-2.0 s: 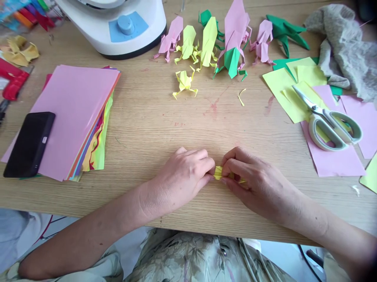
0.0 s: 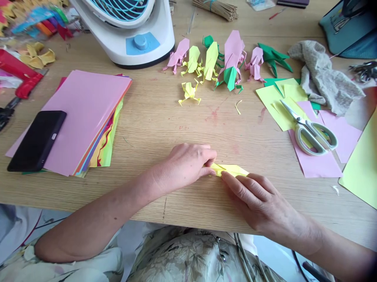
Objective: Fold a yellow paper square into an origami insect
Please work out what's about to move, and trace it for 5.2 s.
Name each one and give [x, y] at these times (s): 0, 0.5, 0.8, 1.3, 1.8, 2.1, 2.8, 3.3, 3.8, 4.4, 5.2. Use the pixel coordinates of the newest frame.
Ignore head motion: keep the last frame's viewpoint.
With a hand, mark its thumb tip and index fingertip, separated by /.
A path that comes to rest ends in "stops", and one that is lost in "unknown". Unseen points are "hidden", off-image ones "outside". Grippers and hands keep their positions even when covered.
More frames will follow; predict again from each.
yellow folded origami paper: [223, 169] [221, 165] [223, 167] [227, 164] [220, 165] [218, 165] [216, 165] [219, 166] [219, 168] [217, 167] [226, 170]
left hand: [214, 171]/[206, 168] [215, 167]/[207, 167] [216, 166]/[207, 167] [213, 165]/[209, 165] [213, 166]/[209, 164] [212, 165]/[208, 163] [220, 211]/[215, 166] [226, 206]/[217, 165] [222, 213]/[220, 169] [229, 213]/[221, 167] [230, 213]/[222, 168]
right hand: [238, 191]/[223, 185] [237, 191]/[222, 177] [243, 194]/[228, 177] [223, 201]/[218, 172] [221, 202]/[222, 165] [221, 200]/[221, 164] [221, 197]/[222, 164] [225, 196]/[226, 163] [235, 196]/[227, 170] [233, 189]/[222, 170] [242, 194]/[231, 175]

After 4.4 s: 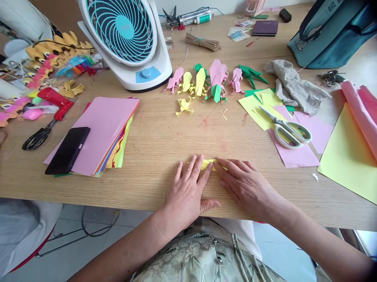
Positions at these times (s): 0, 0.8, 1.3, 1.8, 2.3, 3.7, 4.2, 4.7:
yellow folded origami paper: [209, 163] [215, 165] stops
white and green handled scissors: [283, 127] [283, 127] [283, 127] [283, 127] [282, 126] [253, 186] [292, 137] [291, 133]
left hand: [220, 202]/[212, 164] [221, 201]/[213, 164] [222, 203]/[214, 164] [211, 206]/[213, 165] [208, 203]/[214, 163] [207, 204]/[216, 166] [207, 208]/[218, 171] [206, 217]/[221, 177]
right hand: [222, 181]/[213, 166] [229, 183]/[219, 168] [230, 177]/[219, 173] [242, 160]/[240, 163] [277, 131]/[287, 127] [262, 197]/[259, 188] [297, 146]/[297, 141] [271, 147]/[270, 136]

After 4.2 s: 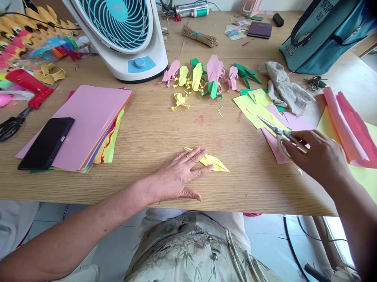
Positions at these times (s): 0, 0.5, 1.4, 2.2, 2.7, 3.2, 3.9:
yellow folded origami paper: [210, 161] [210, 160] [205, 158] [208, 167] [198, 150] [203, 135] [199, 140]
left hand: [202, 203]/[213, 167] [202, 210]/[217, 172] [210, 207]/[211, 157] [206, 194]/[213, 156] [193, 152]/[184, 127] [213, 131]/[203, 131] [210, 140]/[199, 141]
right hand: [286, 143]/[286, 139] [263, 143]/[262, 133] [215, 175]/[204, 157] [213, 161]/[212, 158] [200, 158]/[207, 156] [207, 134]/[208, 146] [198, 144]/[203, 157]

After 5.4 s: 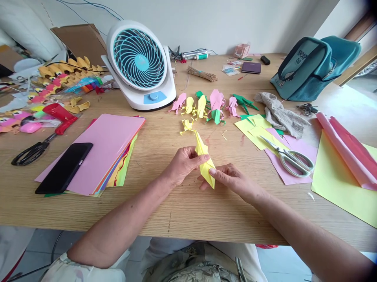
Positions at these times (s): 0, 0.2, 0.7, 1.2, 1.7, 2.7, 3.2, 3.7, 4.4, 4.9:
yellow folded origami paper: [205, 161] [209, 164] [196, 150] [207, 165] [206, 167] [212, 173] [211, 177] [210, 179] [215, 168] [213, 163]
left hand: [214, 157]/[204, 161] [218, 161]/[209, 166] [204, 145]/[193, 153] [216, 163]/[204, 166] [217, 165]/[203, 167] [219, 164]/[203, 168] [216, 158]/[202, 163] [211, 152]/[197, 159] [219, 161]/[208, 165] [218, 161]/[208, 165]
right hand: [206, 172]/[202, 189] [203, 175]/[200, 187] [204, 181]/[205, 194] [210, 169]/[213, 185] [210, 173]/[225, 187] [205, 175]/[209, 186] [205, 176]/[214, 189] [203, 180]/[216, 191] [211, 168]/[214, 182] [209, 168]/[206, 185]

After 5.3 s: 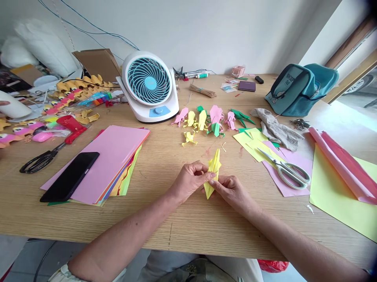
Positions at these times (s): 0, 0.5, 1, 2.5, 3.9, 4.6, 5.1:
yellow folded origami paper: [212, 173] [210, 170] [206, 162] [214, 173] [212, 172] [212, 180] [213, 177]
left hand: [220, 174]/[211, 180] [216, 170]/[209, 175] [210, 162]/[202, 172] [218, 178]/[218, 184] [215, 180]/[218, 183] [219, 174]/[219, 184] [221, 176]/[221, 181]
right hand: [208, 180]/[205, 196] [207, 182]/[203, 197] [206, 184]/[200, 195] [220, 174]/[222, 175] [217, 177]/[216, 176] [220, 180]/[219, 180] [223, 176]/[221, 175]

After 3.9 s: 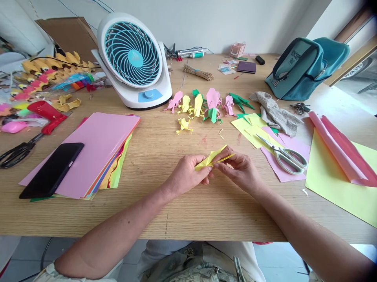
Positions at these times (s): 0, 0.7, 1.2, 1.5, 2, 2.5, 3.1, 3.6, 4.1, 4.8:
yellow folded origami paper: [209, 161] [209, 169] [209, 166] [209, 167] [210, 168] [210, 173] [209, 173] [209, 174] [210, 170] [209, 169]
left hand: [212, 169]/[215, 171] [216, 163]/[216, 173] [218, 164]/[219, 169] [219, 164]/[217, 169] [219, 164]/[217, 174] [220, 166]/[216, 179] [221, 166]/[214, 178] [219, 166]/[214, 178] [219, 164]/[211, 177] [221, 168]/[215, 176]
right hand: [214, 166]/[212, 165] [217, 168]/[216, 169] [220, 164]/[218, 163] [219, 163]/[218, 163] [223, 164]/[221, 161] [217, 170]/[218, 170] [218, 170]/[217, 173] [215, 170]/[215, 172] [219, 170]/[217, 172] [226, 168]/[222, 172]

